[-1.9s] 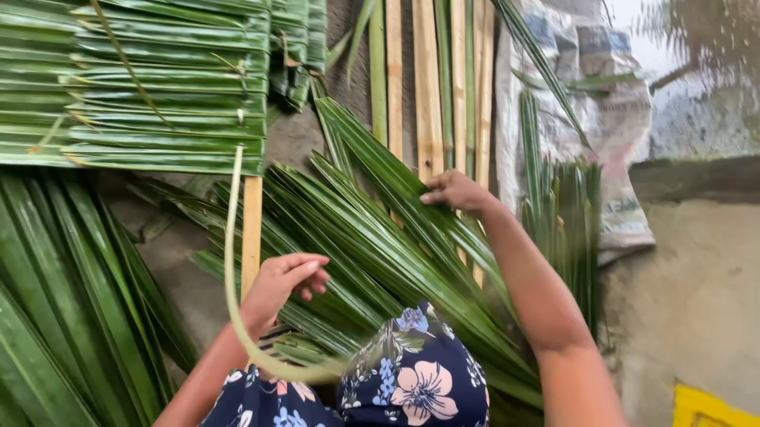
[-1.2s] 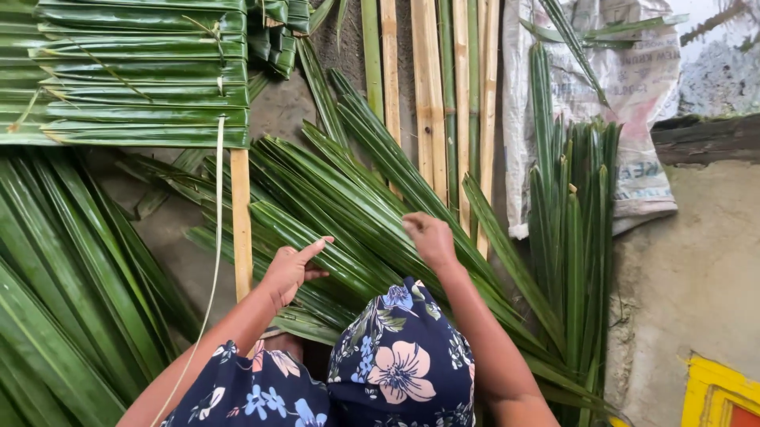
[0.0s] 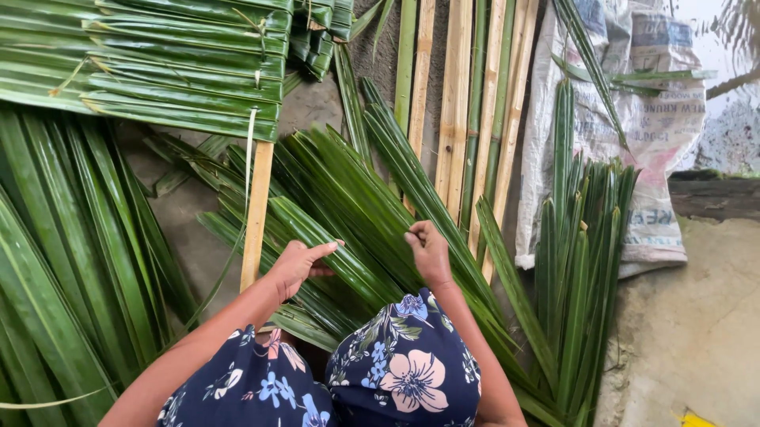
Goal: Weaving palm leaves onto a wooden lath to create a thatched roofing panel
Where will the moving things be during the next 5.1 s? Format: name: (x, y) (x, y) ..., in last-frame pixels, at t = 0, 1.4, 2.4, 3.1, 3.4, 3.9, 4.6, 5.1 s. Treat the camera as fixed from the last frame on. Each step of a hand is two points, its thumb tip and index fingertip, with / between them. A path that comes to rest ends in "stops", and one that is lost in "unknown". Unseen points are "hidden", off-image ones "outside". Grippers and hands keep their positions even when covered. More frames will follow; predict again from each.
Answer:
left hand: (338, 246)/(333, 250) (332, 255)/(315, 257) (338, 244)/(335, 240) (337, 251)/(336, 243) (336, 252)/(336, 244) (336, 251)/(334, 245) (333, 250)/(331, 246) (336, 247)/(327, 250)
right hand: (407, 234)/(410, 231) (431, 272)/(435, 261) (383, 287)/(382, 280) (400, 216)/(404, 208) (415, 201)/(412, 197) (386, 208)/(402, 187) (387, 212)/(405, 190) (405, 196)/(405, 184)

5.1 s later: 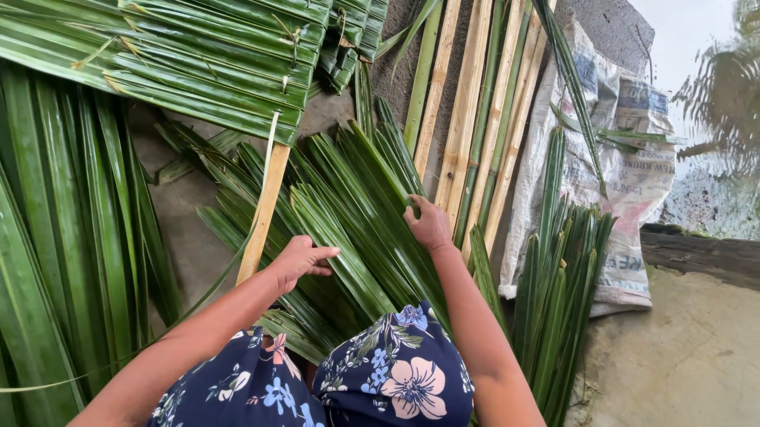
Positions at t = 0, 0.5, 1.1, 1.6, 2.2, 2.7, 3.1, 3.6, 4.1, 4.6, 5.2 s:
small bunch of palm leaves: (342, 251) (359, 226) (376, 220) (372, 216) (369, 216) (367, 217) (365, 218) (363, 221) (381, 232) (298, 197) (276, 172)
left hand: (337, 250)/(326, 252) (353, 223)/(345, 213) (360, 216)/(353, 211) (365, 217)/(357, 209) (366, 221)/(356, 209) (362, 214)/(350, 205) (362, 215)/(352, 204) (366, 215)/(351, 209) (372, 215)/(341, 222) (232, 168)/(198, 185) (200, 143)/(177, 141)
right hand: (408, 208)/(410, 196) (377, 262)/(390, 244) (398, 263)/(405, 253) (387, 254)/(394, 247) (385, 252)/(392, 245) (383, 255)/(389, 247) (383, 257)/(390, 250) (380, 259)/(388, 254) (426, 301)/(431, 285) (326, 215)/(331, 199) (297, 181)/(301, 168)

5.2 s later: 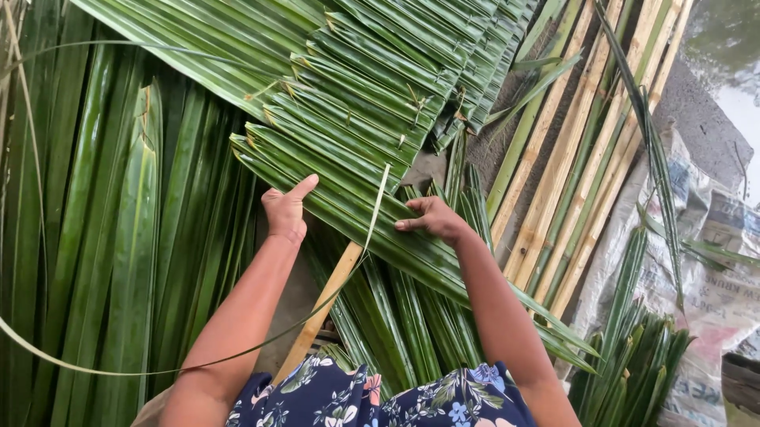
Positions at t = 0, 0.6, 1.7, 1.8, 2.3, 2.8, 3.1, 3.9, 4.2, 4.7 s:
small bunch of palm leaves: (374, 216) (379, 217) (381, 223) (380, 222) (383, 224) (383, 225) (384, 223) (376, 218) (353, 176) (307, 167)
left hand: (318, 177)/(299, 170) (355, 196)/(341, 192) (367, 203)/(348, 199) (366, 204)/(348, 198) (368, 205)/(350, 202) (366, 203)/(350, 203) (366, 202)/(350, 202) (362, 199)/(347, 202) (360, 193)/(342, 195) (252, 147)/(249, 130)
right hand: (393, 230)/(396, 218) (395, 224)/(399, 216) (398, 225)/(407, 221) (397, 226)/(406, 223) (395, 234)/(403, 209) (394, 241)/(406, 218) (394, 239)/(409, 221) (369, 195)/(375, 206) (366, 186)/(373, 191) (371, 184)/(376, 188)

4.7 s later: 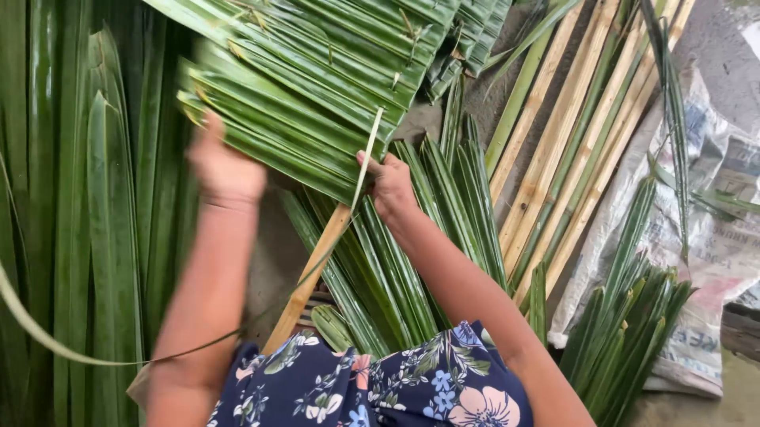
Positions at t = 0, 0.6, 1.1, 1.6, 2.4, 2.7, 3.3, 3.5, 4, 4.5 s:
thatch panel on wooden lath: (327, 53) (315, 55) (328, 63) (328, 67) (333, 33) (335, 25) (333, 19) (336, 16) (340, 16) (343, 5)
loose pile of palm leaves: (356, 291) (356, 291) (363, 293) (324, 280) stops
left hand: (217, 115)/(214, 96) (350, 142)/(318, 154) (349, 149)/(318, 156) (344, 152)/(318, 161) (353, 148)/(317, 162) (354, 146)/(315, 163) (354, 152)/(321, 168) (352, 152)/(319, 169) (347, 151)/(319, 167) (346, 151)/(318, 165)
right hand: (358, 153)/(365, 157) (367, 147)/(363, 152) (336, 292)/(376, 234) (326, 306)/(351, 260) (390, 193)/(387, 184) (372, 148)/(401, 126) (384, 152)/(380, 139) (386, 154)/(382, 138) (368, 176)/(358, 184) (393, 149)/(368, 151)

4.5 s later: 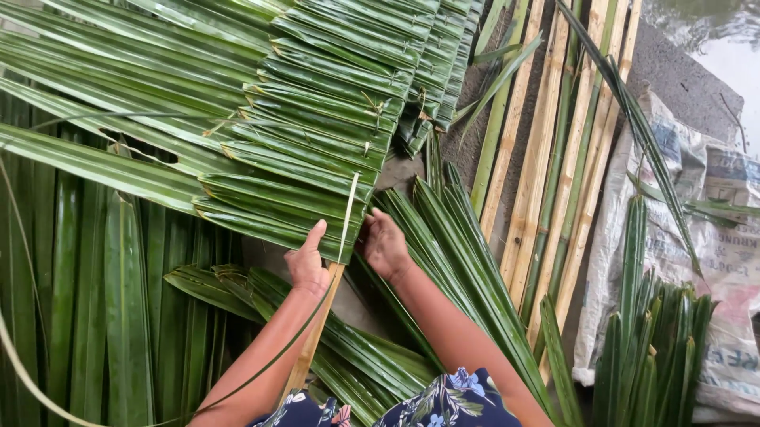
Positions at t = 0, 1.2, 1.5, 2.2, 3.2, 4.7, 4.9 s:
small bunch of palm leaves: (275, 211) (270, 213) (269, 214) (280, 214) (280, 208) (284, 203) (287, 198)
left hand: (330, 214)/(310, 230) (325, 218)/(307, 220) (324, 218)/(306, 220) (325, 217)/(305, 232) (333, 210)/(316, 221) (340, 212)/(323, 216) (334, 207)/(321, 215)
right hand: (373, 205)/(351, 210) (353, 184)/(348, 186) (353, 185)/(350, 185) (375, 200)/(375, 195) (355, 222)/(352, 224) (379, 193)/(370, 202) (361, 198)/(361, 198)

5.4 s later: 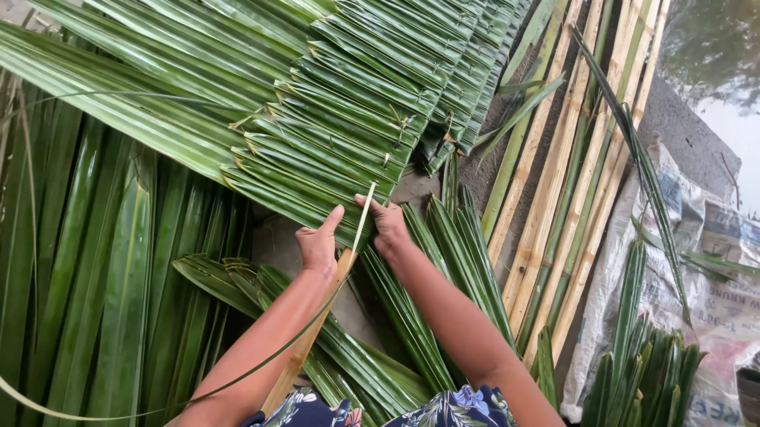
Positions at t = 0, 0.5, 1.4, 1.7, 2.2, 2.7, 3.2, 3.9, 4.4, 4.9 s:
small bunch of palm leaves: (297, 193) (300, 191) (300, 181) (302, 177) (297, 184) stops
long thin binding strip: (65, 416) (65, 416) (65, 416) (65, 416) (65, 416) (65, 416) (82, 404) (73, 399) (115, 197) (250, 374)
left hand: (353, 199)/(330, 217) (342, 198)/(330, 210) (355, 186)/(330, 203) (358, 189)/(332, 206) (354, 190)/(336, 201) (358, 196)/(339, 206) (354, 192)/(329, 205) (355, 200)/(331, 209) (354, 198)/(334, 206) (354, 198)/(341, 208)
right hand: (358, 198)/(364, 198) (360, 192)/(368, 196) (358, 191)/(366, 194) (428, 182)/(399, 186) (362, 199)/(368, 198) (356, 198)/(364, 200) (326, 151)/(329, 138) (393, 149)/(397, 154) (367, 196)/(372, 196) (366, 197)/(368, 202)

